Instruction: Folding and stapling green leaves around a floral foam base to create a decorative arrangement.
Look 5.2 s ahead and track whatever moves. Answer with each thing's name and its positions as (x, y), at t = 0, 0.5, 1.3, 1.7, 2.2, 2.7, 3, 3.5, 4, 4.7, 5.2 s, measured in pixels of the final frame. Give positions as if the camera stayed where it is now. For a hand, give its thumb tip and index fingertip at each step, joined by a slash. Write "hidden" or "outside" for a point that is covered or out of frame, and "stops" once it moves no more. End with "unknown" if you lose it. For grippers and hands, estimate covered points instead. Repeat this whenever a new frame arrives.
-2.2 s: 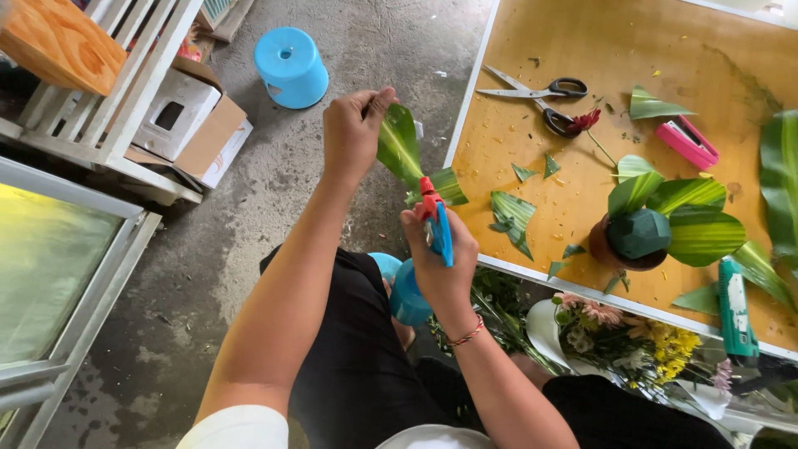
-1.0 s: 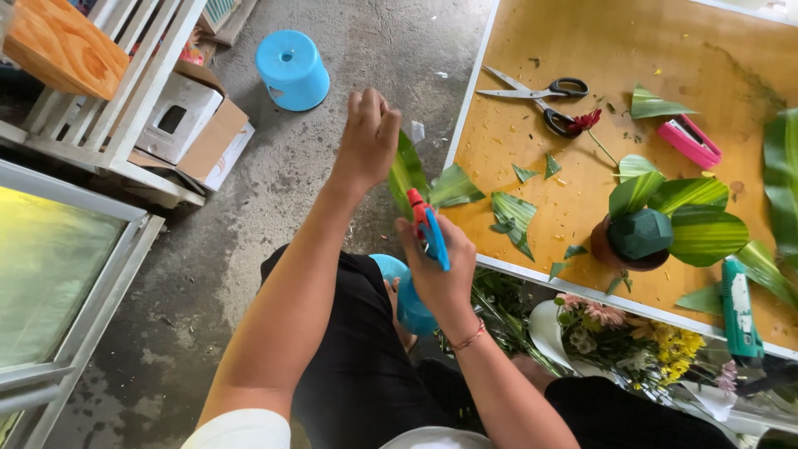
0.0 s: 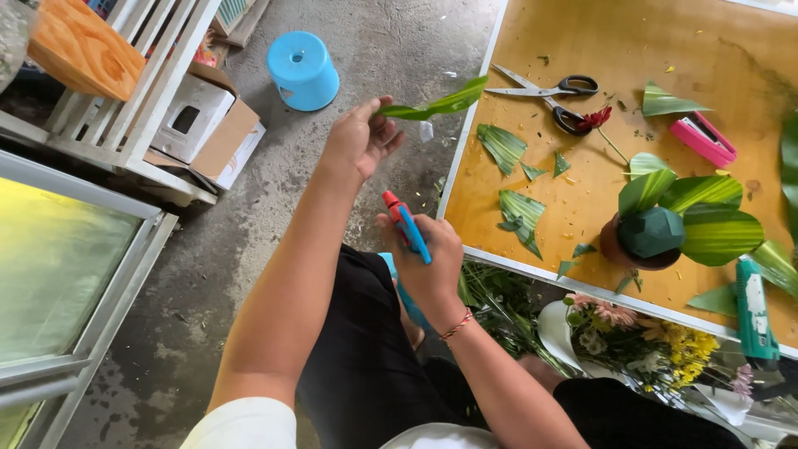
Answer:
striped green leaf: (436, 106) (398, 89) (394, 111) (392, 109) (399, 116) (370, 135) (387, 102) (398, 84) (506, 139) (691, 198) (664, 239)
blue spray bottle: (409, 293) (417, 289) (417, 283) (419, 286) (426, 291) (539, 308) (660, 144) (603, 108) (624, 117) stops
left hand: (377, 101)/(387, 100) (334, 70)/(391, 85) (382, 82)/(388, 100) (366, 75)/(373, 106) (364, 73)/(348, 120) (337, 74)/(345, 100) (390, 96)/(352, 64) (393, 71)/(384, 93) (515, 146)/(507, 143) (696, 189)/(675, 199) (684, 233)/(663, 231)
right hand: (380, 222)/(402, 240) (400, 212)/(410, 226) (402, 207)/(416, 225) (400, 214)/(419, 234) (401, 214)/(418, 230) (584, 263)/(619, 256) outside (669, 10)/(709, 21) unknown

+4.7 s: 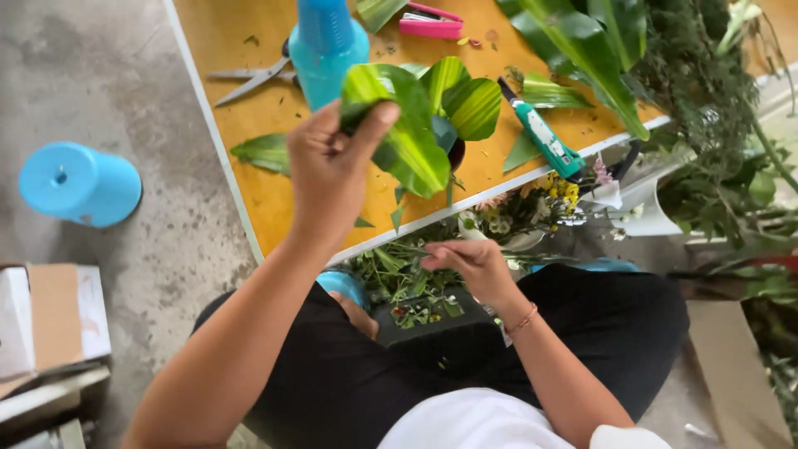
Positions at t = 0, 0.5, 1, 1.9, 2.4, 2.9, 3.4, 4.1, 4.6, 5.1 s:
striped green leaf: (397, 127) (408, 174) (411, 180) (425, 202) (416, 195) (415, 201) (414, 200) (418, 193) (413, 179) (426, 205)
green utility knife: (544, 135) (544, 135) (544, 135) (559, 190) (466, 240) (458, 234) (458, 239) (450, 266) (473, 270) (499, 230)
left hand: (390, 120)/(389, 134) (413, 161)/(405, 166) (415, 166)/(409, 160) (427, 190)/(418, 171) (440, 184)/(446, 177) (445, 190)/(446, 196) (448, 191)/(445, 196) (443, 178)/(436, 186) (403, 152)/(393, 149) (430, 187)/(411, 167)
right hand: (435, 253)/(426, 253) (469, 255)/(473, 269) (471, 273)/(477, 270) (553, 181)/(548, 156) (473, 207)/(439, 220) (472, 210)/(438, 221) (470, 214)/(439, 226) (451, 222)/(419, 243) (421, 264)/(441, 249) (454, 223)/(468, 218)

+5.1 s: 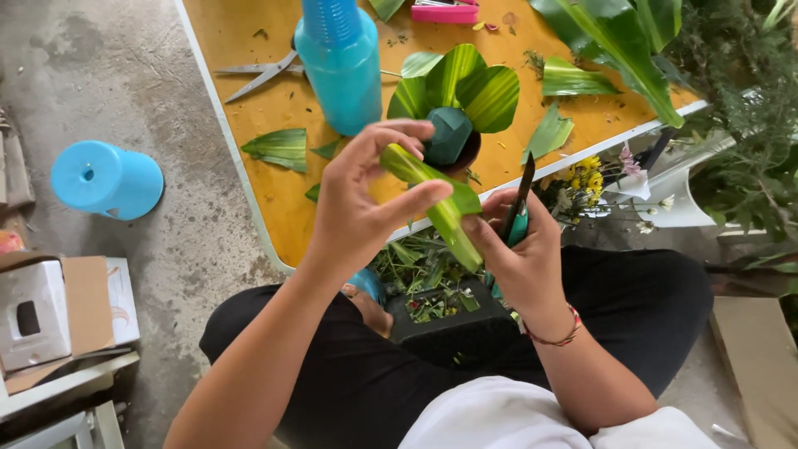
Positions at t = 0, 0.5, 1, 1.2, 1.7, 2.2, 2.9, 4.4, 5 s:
striped green leaf: (436, 202) (422, 199) (424, 195) (421, 193) (420, 194) (423, 193) (422, 200) (425, 184) (431, 180)
green utility knife: (515, 227) (505, 240) (475, 243) (469, 247) (466, 246) (468, 246) (463, 242) (457, 255) (435, 267)
left hand: (440, 184)/(421, 163) (429, 179)/(431, 165) (442, 177)/(443, 171) (440, 181)/(444, 176) (443, 187)/(452, 180) (446, 184)/(453, 180) (451, 195)/(454, 189) (450, 176)/(457, 173) (444, 169)/(450, 167)
right hand: (467, 219)/(482, 214) (520, 202)/(497, 190) (486, 209)/(456, 208) (477, 207)/(443, 212) (473, 214)/(445, 220) (475, 213)/(444, 217) (476, 215)/(445, 220) (469, 215)/(436, 224) (447, 229)/(417, 236)

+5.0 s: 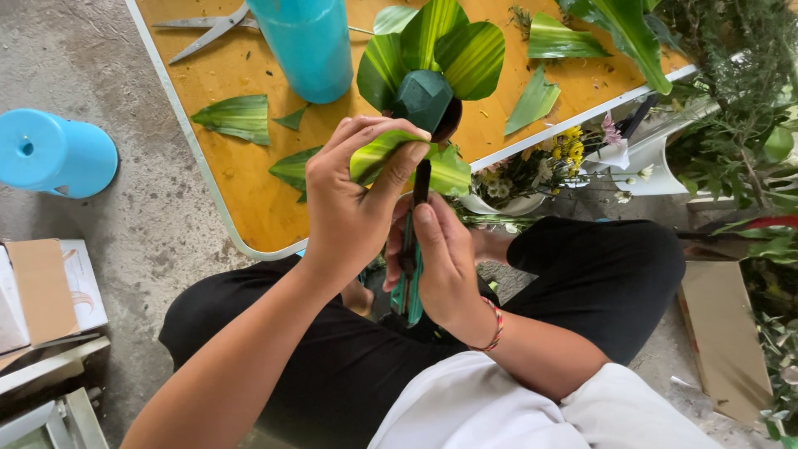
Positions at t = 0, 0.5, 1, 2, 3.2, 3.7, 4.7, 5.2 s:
striped green leaf: (405, 155) (389, 151) (371, 170) (388, 144) (375, 125) (366, 118) (324, 104) (422, 205)
green utility knife: (413, 249) (395, 266) (469, 213) (444, 253) (519, 226) (479, 213) (441, 252) (461, 245)
left hand: (420, 141)/(427, 138) (396, 125)/(393, 131) (386, 150)/(386, 140) (402, 149)/(393, 151) (392, 156)/(381, 128) (385, 143)/(391, 144) (352, 125)/(353, 134) (427, 188)/(437, 180)
right hand: (424, 208)/(393, 216) (408, 232)/(373, 249) (420, 197)/(450, 190) (455, 206)/(422, 233) (516, 218)/(500, 204) (426, 207)/(429, 201) (406, 267)/(412, 251) (459, 202)/(423, 158)

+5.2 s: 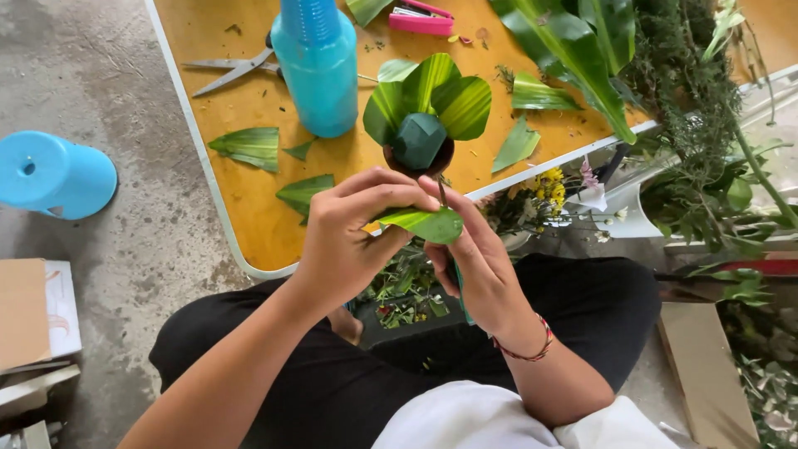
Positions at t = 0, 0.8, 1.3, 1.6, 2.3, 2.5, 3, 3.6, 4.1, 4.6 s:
striped green leaf: (424, 224) (404, 176) (443, 203) (433, 187) (425, 191) (428, 193) (432, 194) (423, 197) (407, 176) (357, 131)
green utility knife: (456, 264) (475, 235) (467, 286) (467, 275) (454, 288) (454, 287) (462, 280) (457, 273) (453, 264) (430, 296)
left hand: (428, 211)/(438, 203) (429, 201)/(421, 198) (437, 219)/(428, 138) (439, 220)/(440, 173) (432, 210)/(426, 189) (431, 211)/(426, 193) (431, 210)/(428, 191) (414, 206)/(420, 189) (408, 201)/(405, 183) (370, 158)/(360, 137)
right hand: (455, 225)/(424, 187) (454, 218)/(442, 216) (456, 233)/(452, 244) (480, 211)/(445, 237) (464, 225)/(430, 181) (462, 224)/(427, 184) (458, 224)/(424, 189) (445, 231)/(431, 190) (447, 240)/(430, 204) (410, 316)/(416, 298)

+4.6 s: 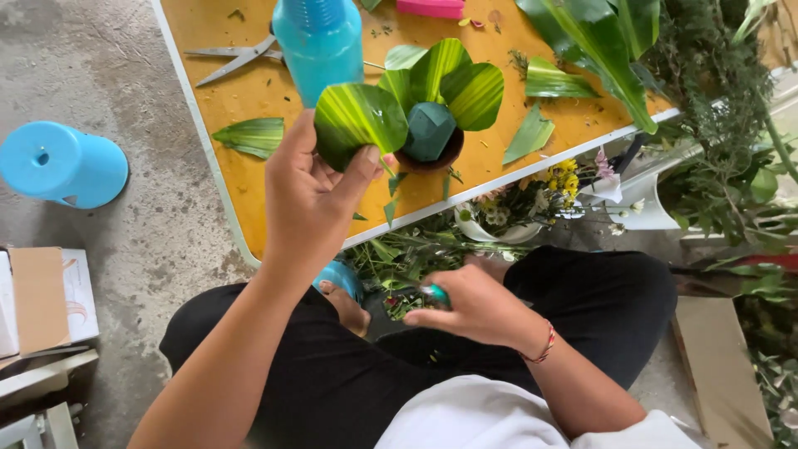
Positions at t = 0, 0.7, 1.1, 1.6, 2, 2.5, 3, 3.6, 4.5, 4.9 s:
striped green leaf: (359, 122) (384, 92) (443, 136) (476, 179) (513, 182) (532, 118) (506, 113) (492, 114) (480, 115) (478, 114)
green utility knife: (435, 294) (568, 94) (543, 83) (535, 68) stops
left hand: (373, 151)/(362, 128) (374, 125)/(332, 55) (415, 154)/(392, 82) (454, 183)/(442, 132) (472, 196)/(457, 155) (389, 151)/(394, 141) (399, 156)/(395, 151) stops
right hand: (415, 311)/(421, 293) (549, 115)/(565, 103) (551, 103)/(564, 64) (531, 217)/(536, 169) (496, 187)/(496, 187) (531, 115)/(519, 145) (507, 114)/(499, 134) (491, 117)/(486, 133) (480, 119)/(477, 137) (487, 114)/(491, 116)

